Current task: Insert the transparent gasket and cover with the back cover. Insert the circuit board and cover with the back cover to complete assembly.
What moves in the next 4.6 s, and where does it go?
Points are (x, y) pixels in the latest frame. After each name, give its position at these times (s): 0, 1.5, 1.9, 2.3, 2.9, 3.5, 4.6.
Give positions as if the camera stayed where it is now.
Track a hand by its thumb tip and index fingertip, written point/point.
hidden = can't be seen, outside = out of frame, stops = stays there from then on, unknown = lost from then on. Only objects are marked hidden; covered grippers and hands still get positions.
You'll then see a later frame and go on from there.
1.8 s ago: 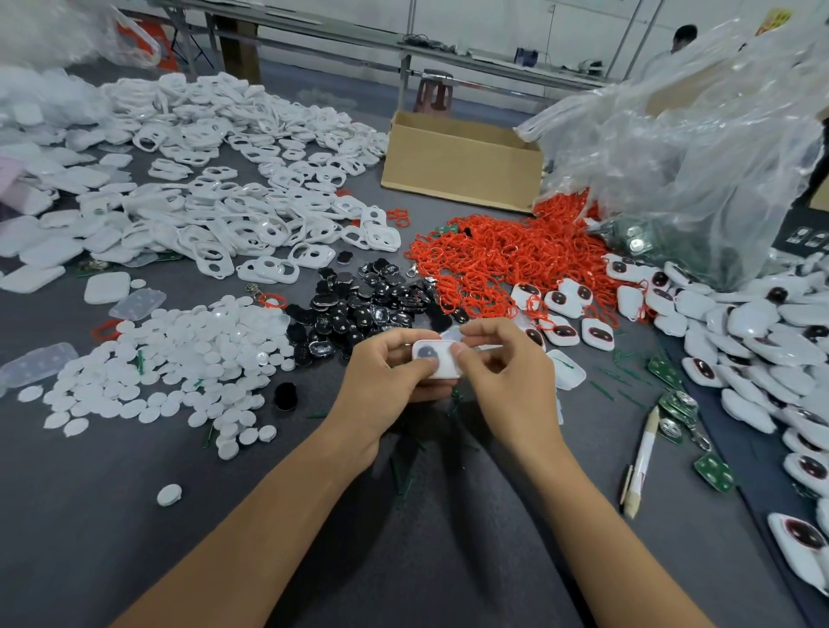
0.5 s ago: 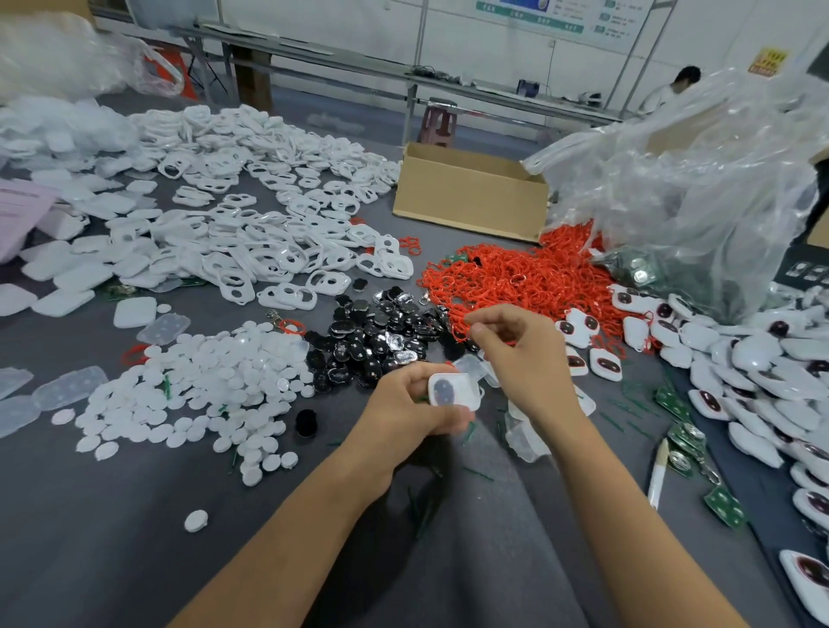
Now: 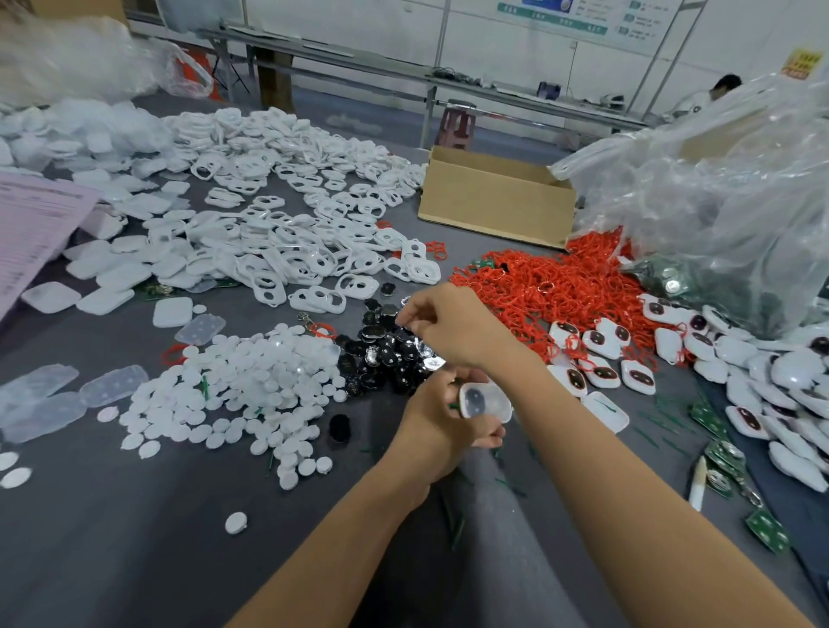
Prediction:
white front shell with dark window: (484, 403) (480, 395) (480, 395) (480, 394) (472, 390) (484, 391) (483, 395)
green circuit board: (709, 420) (698, 404) (620, 394) (514, 381) (483, 386) (484, 392) (482, 396)
right hand: (421, 320)/(399, 325) (688, 414)/(708, 413) (689, 397)/(706, 385) (518, 405)/(518, 368) (488, 397)/(489, 363) (492, 403)/(491, 373) (494, 402)/(494, 388)

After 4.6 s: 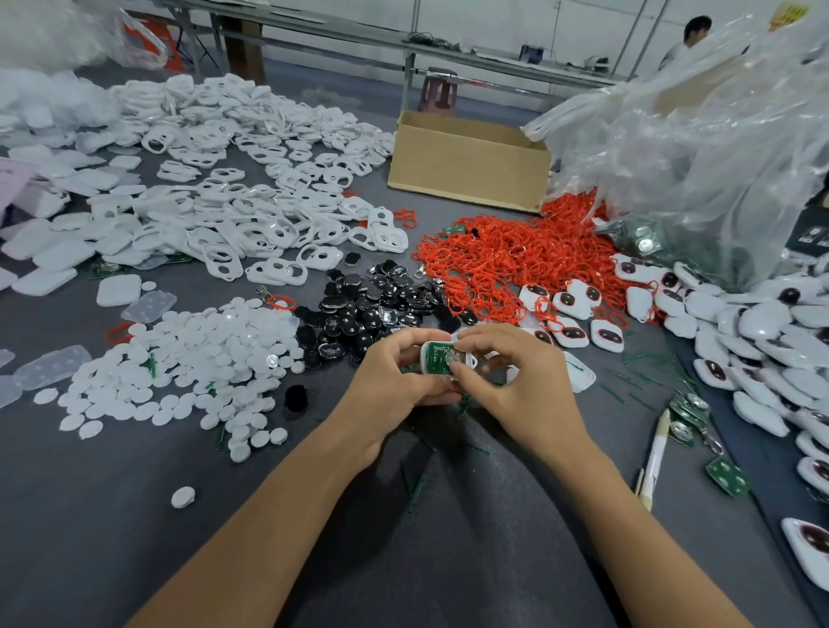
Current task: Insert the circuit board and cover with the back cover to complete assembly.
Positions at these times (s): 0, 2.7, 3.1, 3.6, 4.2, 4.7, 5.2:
white back cover: (119, 289) (352, 202) (496, 447) (508, 417) (472, 328) (474, 332) (478, 338)
right hand: (455, 365)/(454, 351) (346, 213)/(358, 175) (508, 478)/(476, 433) (502, 440)/(505, 401) (466, 348)/(475, 312) (470, 353)/(479, 313) (474, 355)/(485, 316)

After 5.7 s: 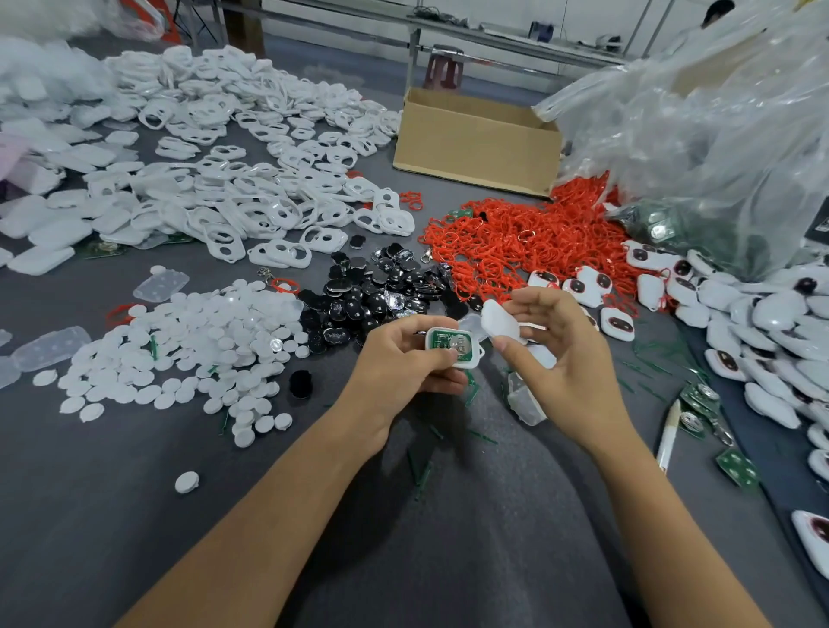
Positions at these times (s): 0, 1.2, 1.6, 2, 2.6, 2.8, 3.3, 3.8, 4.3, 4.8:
white front shell with dark window: (453, 348) (461, 353) (461, 354) (462, 353) (451, 355) (455, 351) (458, 356) (455, 358) (465, 364) (466, 343)
white back cover: (500, 322) (483, 317) (483, 316) (480, 317) (468, 334) (460, 343) (459, 351) (456, 356) (462, 363) (463, 341)
left hand: (454, 357)/(460, 330) (453, 359)/(468, 332) (452, 357)/(466, 330) (455, 358)/(469, 333) (442, 331)/(463, 325) (435, 323)/(468, 329) (448, 323)/(466, 343) (443, 330)/(462, 335) (454, 336)/(470, 338) (455, 340)/(472, 329)
right hand: (492, 339)/(508, 301) (484, 334)/(530, 269) (490, 334)/(533, 269) (487, 338)/(529, 270) (466, 351)/(506, 267) (457, 363)/(483, 274) (462, 371)/(468, 315) (456, 376)/(459, 312) (472, 345)/(465, 348) (477, 333)/(465, 338)

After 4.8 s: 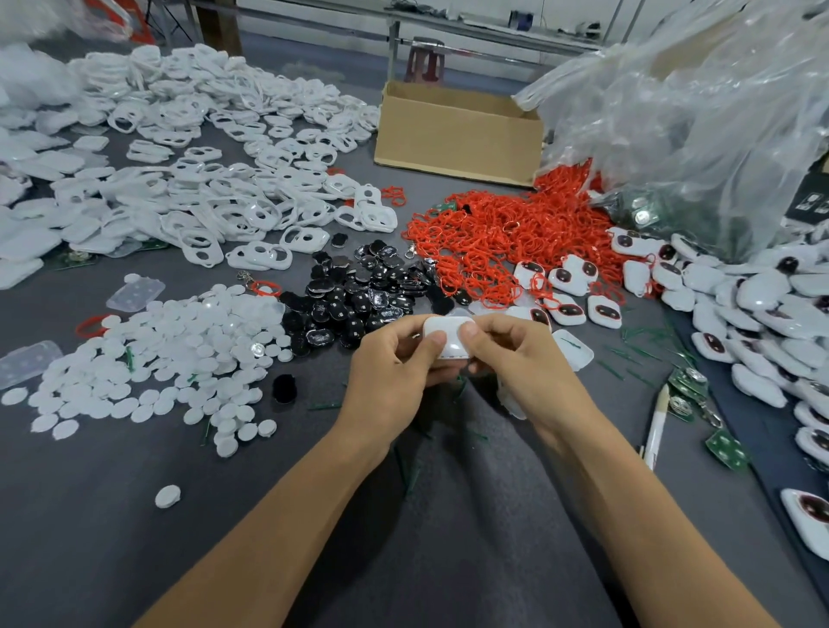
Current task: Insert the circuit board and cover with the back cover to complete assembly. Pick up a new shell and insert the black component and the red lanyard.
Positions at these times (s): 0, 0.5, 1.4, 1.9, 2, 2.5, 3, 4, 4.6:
white front shell with dark window: (448, 339) (453, 343) (458, 331) (466, 332) (468, 332) (688, 309) stops
white front shell with two holes: (266, 255) (266, 255) (266, 255) (266, 255) (266, 255) (266, 255) (266, 255) (397, 302) (424, 313)
red oval ring: hidden hidden hidden hidden hidden (434, 333) (434, 333) hidden (463, 325)
left hand: (440, 336)/(457, 324) (444, 335)/(448, 335) (439, 335)/(456, 301) (444, 338)/(461, 302) (444, 336)/(459, 303) (423, 321)/(434, 302) (349, 248)/(367, 234) (394, 293)/(377, 271) (449, 319)/(453, 315)
right hand: (462, 327)/(450, 333) (458, 342)/(464, 362) (453, 348)/(451, 323) (462, 349)/(456, 323) (462, 353)/(457, 329) (600, 315)/(612, 281) (573, 347)/(542, 310) (449, 340)/(435, 325) (475, 316)/(464, 319)

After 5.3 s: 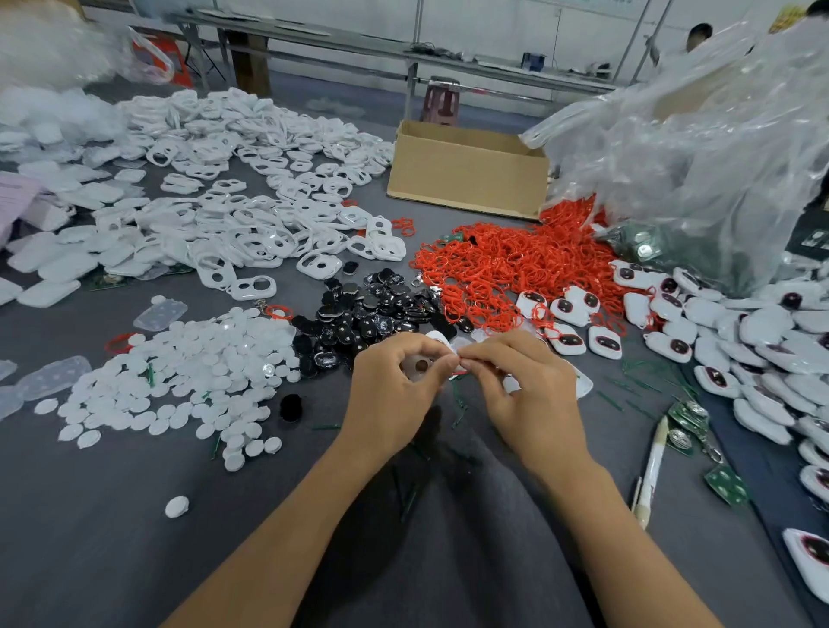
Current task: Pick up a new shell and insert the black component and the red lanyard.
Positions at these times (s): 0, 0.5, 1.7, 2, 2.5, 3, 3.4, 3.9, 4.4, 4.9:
white front shell with two holes: (440, 350) (453, 362) (461, 367) (462, 369) (435, 353) (348, 319) (370, 325) (428, 349) stops
red oval ring: (459, 365) (460, 351) (465, 363) (466, 364) (438, 345) (350, 309) (375, 318) (431, 342) stops
black oval component: hidden hidden hidden hidden hidden (417, 342) (430, 335) (431, 342) stops
left hand: (456, 354)/(456, 357) (462, 366)/(471, 336) (459, 350)/(482, 345) (461, 353)/(483, 350) (446, 346)/(452, 337) (331, 305)/(357, 305) (361, 308)/(384, 308) (424, 333)/(441, 335) (433, 337)/(444, 337) (429, 341)/(436, 343)
right hand: (472, 353)/(465, 352) (483, 347)/(474, 342) (468, 369)/(475, 346) (468, 362)/(465, 343) (479, 339)/(465, 325) (416, 350)/(409, 329) (443, 326)/(424, 326) (441, 347)/(440, 332) (449, 345)/(454, 333) (436, 351)/(442, 333)

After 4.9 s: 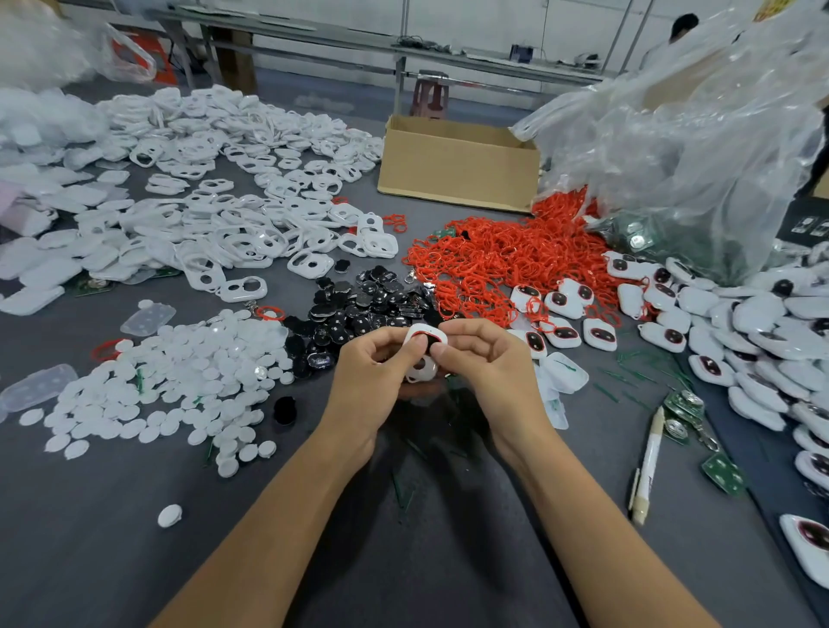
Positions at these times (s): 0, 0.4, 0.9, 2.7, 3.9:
white front shell with two holes: (424, 352) (429, 350) (442, 339) (426, 357) (431, 359)
left hand: (424, 338)/(431, 340) (429, 331)/(438, 339) (419, 321)/(431, 339) (411, 358)/(421, 348) (420, 360)/(435, 344)
right hand: (431, 349)/(436, 329) (444, 341)/(445, 313) (443, 338)/(466, 295) (368, 305)/(358, 305) (439, 358)/(443, 343)

